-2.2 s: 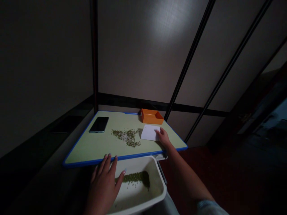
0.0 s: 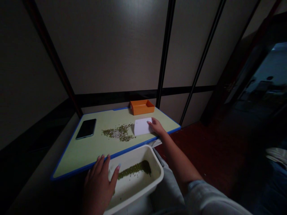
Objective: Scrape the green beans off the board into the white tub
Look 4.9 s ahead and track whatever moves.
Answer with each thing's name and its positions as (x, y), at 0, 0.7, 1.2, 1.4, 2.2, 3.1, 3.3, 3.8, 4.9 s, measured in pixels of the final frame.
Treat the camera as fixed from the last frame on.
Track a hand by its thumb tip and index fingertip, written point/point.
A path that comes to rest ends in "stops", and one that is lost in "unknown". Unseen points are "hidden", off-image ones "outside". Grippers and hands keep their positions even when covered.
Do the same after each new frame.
white paper card: (143, 127) (144, 127) (143, 128) (143, 129) (140, 132) (136, 137) (136, 137) (136, 138) (145, 129)
right hand: (147, 121)/(149, 123) (147, 123)/(151, 125) (147, 123)/(151, 125) (147, 124)/(151, 125) (145, 127)/(150, 130) (141, 132)/(145, 134) (141, 132)/(146, 135) (141, 132)/(146, 135) (150, 126)/(153, 128)

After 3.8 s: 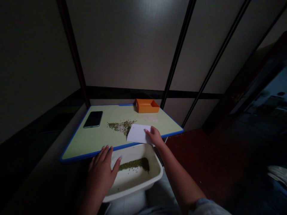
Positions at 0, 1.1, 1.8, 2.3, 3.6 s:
white paper card: (139, 134) (149, 127) stops
right hand: (144, 129)/(149, 133) (154, 125)/(156, 127) (155, 126)/(157, 128) (155, 126)/(158, 130) (153, 125)/(155, 127)

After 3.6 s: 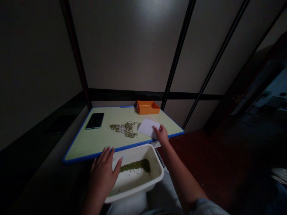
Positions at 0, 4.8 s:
white paper card: (148, 128) (155, 110)
right hand: (154, 126)/(156, 129) (152, 119)/(157, 111)

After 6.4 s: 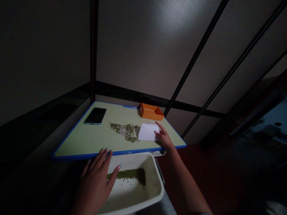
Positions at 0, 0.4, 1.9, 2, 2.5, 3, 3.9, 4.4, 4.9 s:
white paper card: (149, 132) (149, 133) (150, 135) (150, 135) (148, 135) (148, 136) (146, 139) (145, 141) (148, 146)
right hand: (154, 132)/(155, 122) (155, 133)/(156, 123) (156, 135)/(156, 126) (155, 135)/(156, 125) (154, 136)/(155, 126) (154, 137)/(156, 128) (153, 140)/(154, 131) (151, 142)/(153, 132) (156, 148)/(159, 136)

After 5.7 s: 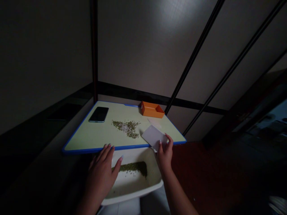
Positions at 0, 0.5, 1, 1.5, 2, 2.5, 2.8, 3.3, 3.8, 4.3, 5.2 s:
white paper card: (154, 137) (151, 137) (150, 137) (149, 138) (149, 138) (137, 147) (137, 147) (139, 144) (142, 140) (142, 141) (146, 137)
right hand: (160, 141)/(165, 136) (157, 141)/(161, 133) (156, 142)/(160, 134) (156, 144)/(159, 135) (156, 145)/(157, 138) (147, 157)/(140, 153) (146, 158)/(139, 152) (148, 154)/(142, 149) (151, 149)/(145, 143) (151, 149)/(146, 144) (154, 144)/(149, 140)

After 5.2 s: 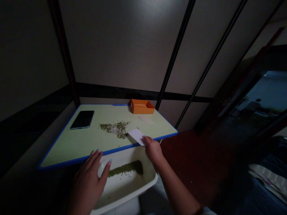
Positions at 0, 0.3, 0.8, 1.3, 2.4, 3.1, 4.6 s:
white paper card: (138, 136) (139, 137) (146, 132) (149, 128) (146, 132) (139, 138) (141, 134)
right hand: (146, 142)/(141, 139) (148, 144)/(143, 140) (151, 141)/(148, 138) (154, 133)/(154, 132) (153, 137)/(151, 135) (149, 144)/(143, 140) (150, 143)/(143, 135)

